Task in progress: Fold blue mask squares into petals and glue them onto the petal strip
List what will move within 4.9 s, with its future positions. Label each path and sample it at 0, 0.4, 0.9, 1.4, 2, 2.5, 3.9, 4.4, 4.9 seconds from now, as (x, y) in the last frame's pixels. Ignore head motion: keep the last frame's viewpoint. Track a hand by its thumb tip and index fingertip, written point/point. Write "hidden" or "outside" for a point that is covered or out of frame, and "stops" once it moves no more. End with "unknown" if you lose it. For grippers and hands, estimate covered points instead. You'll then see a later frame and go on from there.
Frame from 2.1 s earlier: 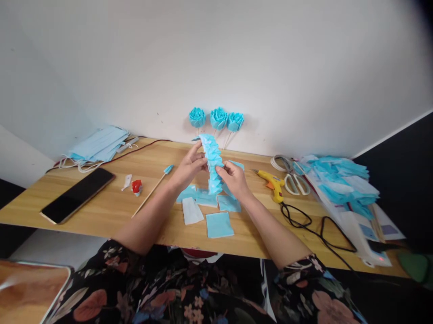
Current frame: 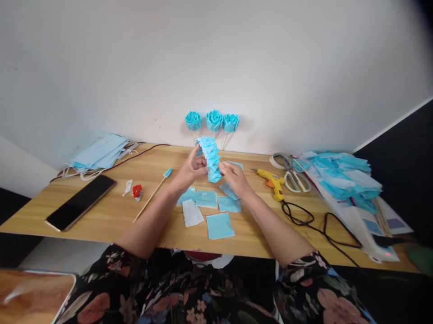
blue petal strip: (212, 158) (208, 154) (211, 153) (206, 149) (208, 150) (212, 153) (204, 156) (207, 154) (215, 157)
left hand: (213, 168)/(203, 141) (209, 165)/(198, 139) (209, 165)/(200, 139) (208, 164)/(194, 136) (210, 166)/(198, 136) (213, 170)/(204, 139) (201, 154)/(198, 139) (200, 155)/(204, 142) (219, 143)/(216, 155)
right hand: (218, 164)/(222, 175) (220, 162)/(216, 172) (215, 168)/(217, 175) (213, 168)/(214, 177) (220, 163)/(215, 167) (221, 163)/(215, 163) (228, 145)/(209, 147) (210, 135)/(209, 114) (226, 123)/(222, 125)

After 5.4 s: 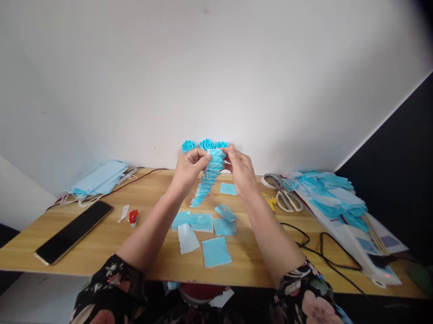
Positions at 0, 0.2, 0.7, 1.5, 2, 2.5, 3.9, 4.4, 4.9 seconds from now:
blue petal strip: (210, 175) (210, 177) (211, 170) (212, 167) (217, 166) (214, 159) (211, 152) stops
left hand: (213, 154)/(207, 161) (213, 155)/(207, 161) (209, 150)/(204, 158) (209, 151)/(204, 159) (212, 154)/(210, 154) (208, 150)/(207, 147) (207, 151)/(203, 138) (204, 154)/(199, 134) (209, 158)/(203, 136)
right hand: (226, 144)/(214, 152) (217, 150)/(215, 143) (221, 148)/(221, 134) (220, 149)/(220, 135) (217, 155)/(220, 136) (216, 156)/(221, 132) (215, 156)/(218, 135) (220, 150)/(220, 135) (217, 152)/(219, 135)

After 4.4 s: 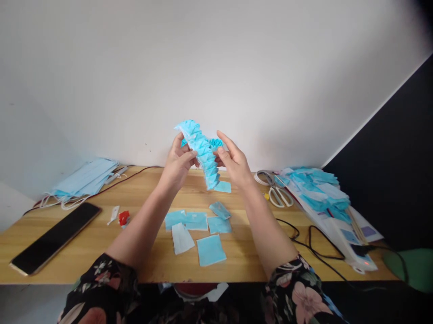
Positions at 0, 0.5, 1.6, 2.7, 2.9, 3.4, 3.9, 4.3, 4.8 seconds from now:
blue petal strip: (203, 150) (204, 153) (206, 149) (200, 144) (200, 143) (204, 143) (196, 137) (199, 138) (193, 135)
left hand: (199, 152)/(193, 131) (204, 156)/(198, 133) (207, 159)/(200, 130) (202, 155)/(192, 125) (202, 153)/(194, 125) (209, 160)/(204, 133) (202, 153)/(194, 126) (207, 158)/(199, 127) (202, 154)/(193, 123)
right hand: (215, 148)/(215, 133) (213, 150)/(214, 132) (209, 153)/(212, 133) (214, 150)/(214, 131) (207, 156)/(212, 132) (211, 154)/(215, 130) (209, 156)/(212, 132) (212, 157)/(213, 132) (213, 154)/(213, 132)

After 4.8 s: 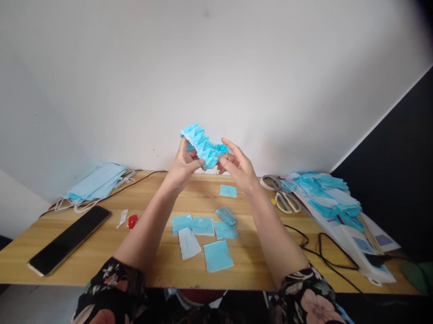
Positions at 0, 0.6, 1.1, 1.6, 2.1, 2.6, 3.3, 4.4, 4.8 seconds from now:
blue petal strip: (200, 142) (204, 144) (201, 174) (197, 193) stops
blue mask square: (181, 223) (181, 223) (181, 223) (181, 223) (181, 223) (182, 228) (183, 235) stops
blue mask square: (226, 231) (226, 231) (226, 231) (226, 231) (226, 231) (223, 234) (235, 252) (235, 251) (230, 253)
blue mask square: (226, 216) (226, 216) (226, 216) (226, 216) (226, 216) (223, 217) (241, 223) stops
blue mask square: (218, 256) (218, 256) (218, 256) (218, 256) (218, 256) (218, 256) (218, 256) (214, 244) (215, 252)
left hand: (209, 161)/(200, 131) (214, 164)/(205, 134) (184, 168)/(190, 165) (182, 175)/(177, 182) (195, 199)/(199, 197) (184, 223)/(192, 223) (183, 226)/(192, 216) (230, 283)/(237, 280) (207, 260)/(218, 262)
right hand: (219, 160)/(219, 139) (226, 155)/(222, 140) (215, 185)/(210, 170) (221, 191)/(215, 183) (233, 196)/(225, 191) (236, 224)/(222, 226) (248, 232)/(232, 227) (253, 212)/(241, 205) (247, 249)/(237, 251)

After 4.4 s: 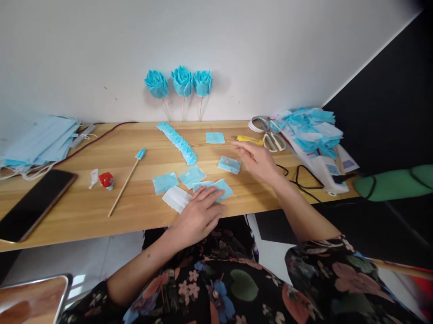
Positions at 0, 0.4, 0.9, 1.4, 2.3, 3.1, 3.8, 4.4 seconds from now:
blue mask square: (192, 176) (192, 176) (192, 176) (192, 176) (192, 176) (192, 176) (188, 181) (200, 169)
blue mask square: (202, 187) (203, 193) (203, 192) (205, 189) (195, 180) (179, 187) (189, 186) (188, 175)
left hand: (218, 213)/(224, 211) (195, 201)/(207, 201) (195, 196)/(202, 197) (199, 199)/(203, 199) (178, 187)/(188, 180) (165, 184)/(177, 184) (169, 180)/(180, 179) (171, 167)/(171, 151)
right hand: (241, 152)/(229, 148) (234, 186)/(225, 189) (251, 184)/(242, 184) (229, 184)/(227, 187) (242, 174)/(235, 169) (215, 175)/(205, 181) (203, 188)/(201, 181) (215, 165)/(216, 168)

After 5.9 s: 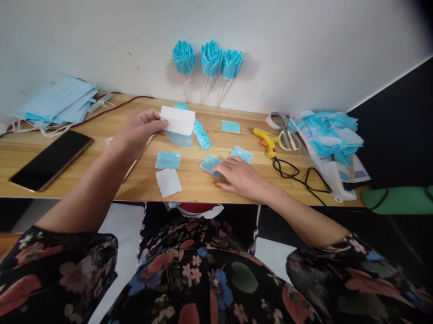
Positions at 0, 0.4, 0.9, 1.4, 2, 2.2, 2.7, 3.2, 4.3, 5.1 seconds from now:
blue mask square: (168, 160) (168, 160) (168, 160) (168, 160) (168, 160) (168, 160) (168, 160) (166, 161) (189, 147) (226, 133)
blue mask square: (178, 121) (188, 128) (196, 127) (197, 147) (195, 138) (187, 141) (180, 143) stops
white-backed blue mask square: (168, 183) (168, 183) (168, 183) (168, 183) (168, 183) (168, 183) (168, 183) (170, 188) (184, 169) (184, 169)
left hand: (169, 123)/(165, 124) (176, 127)/(174, 130) (186, 131)/(184, 131) (182, 134)/(186, 121) (181, 142)/(182, 124) (171, 139)/(172, 120) (150, 141)/(157, 131) (166, 191)/(166, 196) (186, 146)/(183, 137) (181, 118)/(182, 108)
right hand: (217, 181)/(212, 178) (220, 163)/(217, 150) (207, 144)/(204, 132) (207, 140)/(208, 141) (207, 135)/(207, 138) (201, 140)/(200, 143) (197, 147)/(189, 147) (179, 164)/(172, 167) (200, 143)/(203, 149) (232, 130)/(228, 125)

